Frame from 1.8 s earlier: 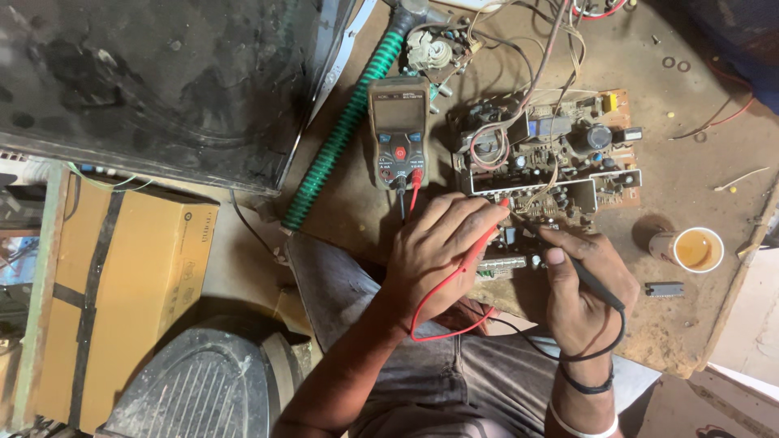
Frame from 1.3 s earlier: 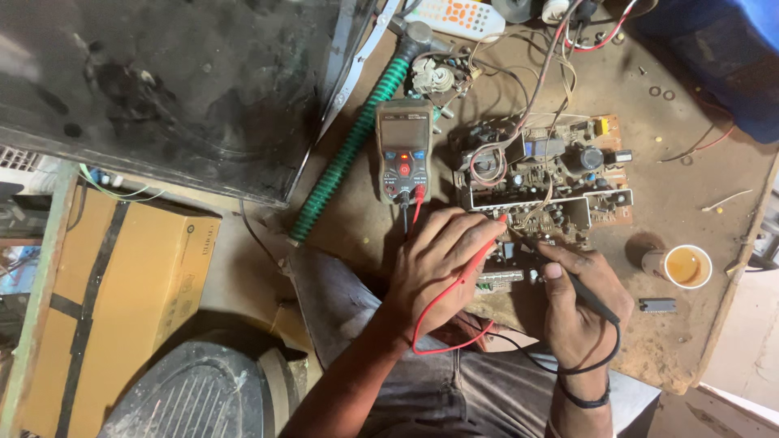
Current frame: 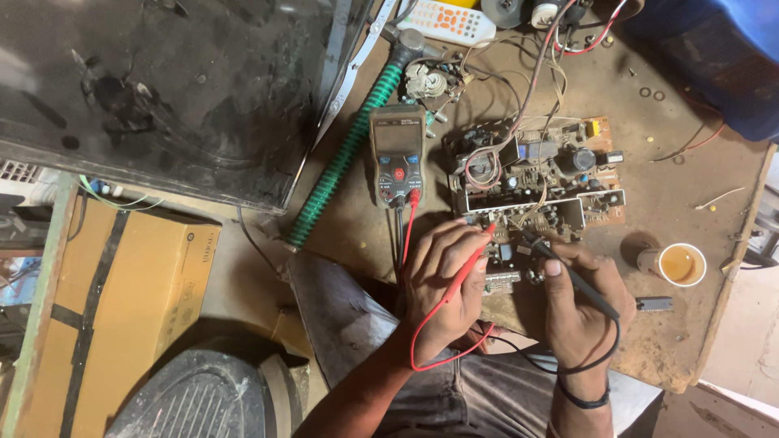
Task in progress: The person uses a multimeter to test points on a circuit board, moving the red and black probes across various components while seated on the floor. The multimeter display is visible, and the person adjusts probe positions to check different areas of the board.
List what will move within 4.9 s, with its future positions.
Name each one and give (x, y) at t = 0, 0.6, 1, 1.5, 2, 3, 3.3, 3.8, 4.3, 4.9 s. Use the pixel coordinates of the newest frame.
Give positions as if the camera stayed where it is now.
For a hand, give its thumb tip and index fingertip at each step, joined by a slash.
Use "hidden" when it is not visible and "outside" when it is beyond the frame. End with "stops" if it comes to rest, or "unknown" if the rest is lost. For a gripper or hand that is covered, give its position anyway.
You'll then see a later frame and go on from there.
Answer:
black multimeter probe: (571, 276) (565, 271) (562, 271) (560, 273) (564, 277) (554, 277) (554, 276) (550, 272) (566, 281) (567, 278)
right hand: (553, 258)/(562, 247) (543, 258)/(556, 246) (541, 261)/(551, 246) (541, 262)/(550, 248) (542, 263)/(552, 252) (537, 268)/(547, 247) (537, 269)/(545, 248) (535, 268)/(543, 243) (552, 268)/(559, 253) (550, 264)/(553, 250)

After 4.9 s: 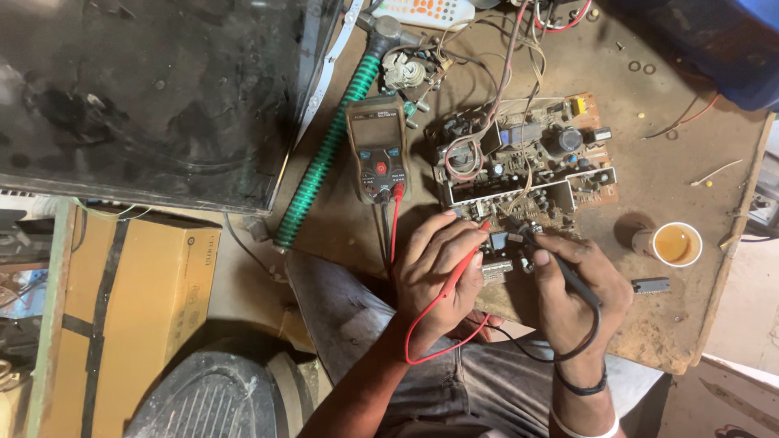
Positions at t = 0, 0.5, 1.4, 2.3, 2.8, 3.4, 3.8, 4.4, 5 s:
black multimeter probe: (561, 265) (555, 262) (558, 264) (557, 267) (556, 266) (557, 267) (602, 295) (603, 298) (622, 255)
right hand: (543, 251)/(546, 237) (534, 249)/(540, 232) (541, 251)/(543, 237) (546, 257)/(545, 243) (544, 258)/(542, 243) (544, 258)/(542, 244) (593, 274)/(587, 264) (586, 261)/(579, 251) (584, 236)/(586, 230)

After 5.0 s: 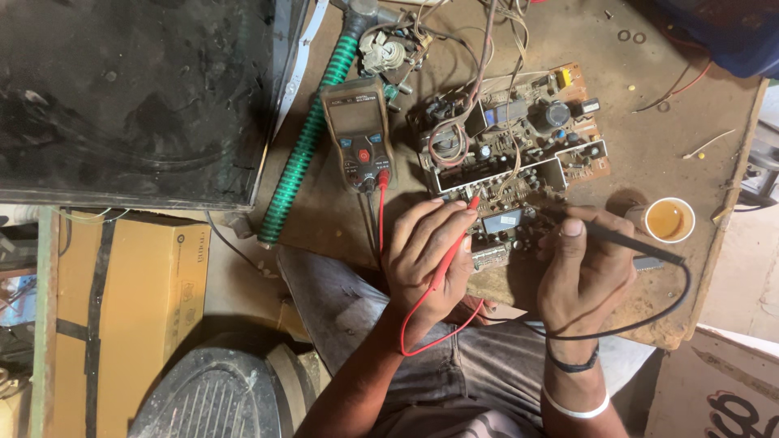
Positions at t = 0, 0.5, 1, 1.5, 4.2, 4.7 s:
black multimeter probe: (613, 236) (604, 229) (613, 236) (711, 340) hidden hidden
paper cup of tea: (666, 220) (666, 220) (666, 220) (666, 220) hidden outside
right hand: (574, 219)/(576, 212) (562, 213)/(565, 206) (576, 220)/(579, 209) (652, 306)/(642, 293) unknown

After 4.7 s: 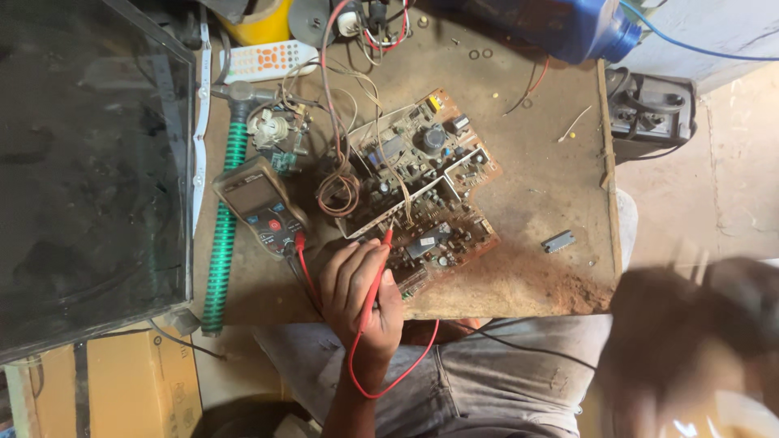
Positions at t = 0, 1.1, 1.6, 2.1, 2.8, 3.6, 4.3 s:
black multimeter probe: hidden (679, 235) (508, 276) (487, 265) (475, 258) (484, 257) (511, 267)
paper cup of tea: (730, 416) (589, 209) stops
right hand: (650, 401)/(635, 338) (688, 309)/(676, 236) (473, 267)/(468, 244) (452, 261)/(462, 244) (452, 255)/(453, 239) (453, 253)/(457, 239) (480, 253)/(475, 245)

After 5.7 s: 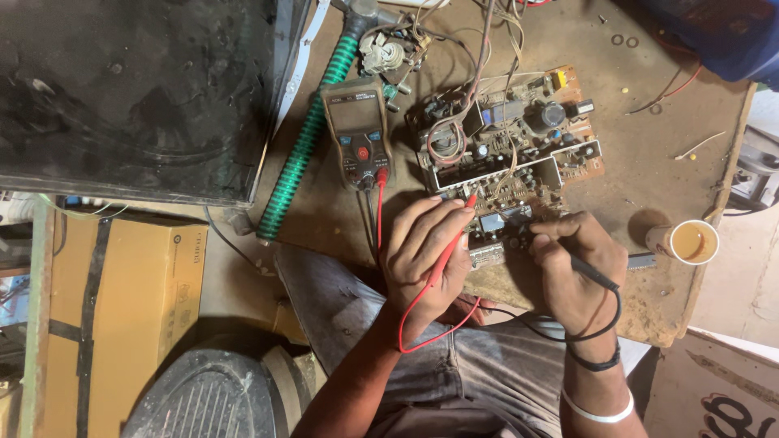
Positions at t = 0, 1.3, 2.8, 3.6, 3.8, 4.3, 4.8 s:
black multimeter probe: (576, 263) (561, 263) (544, 257) (552, 247) (549, 248) (547, 253) (541, 264)
right hand: (549, 238)/(543, 233) (532, 242)/(545, 223) (508, 247)/(509, 229) (521, 237)/(527, 218) (519, 237)/(524, 219) (517, 241)/(518, 222) (518, 255)/(517, 230)

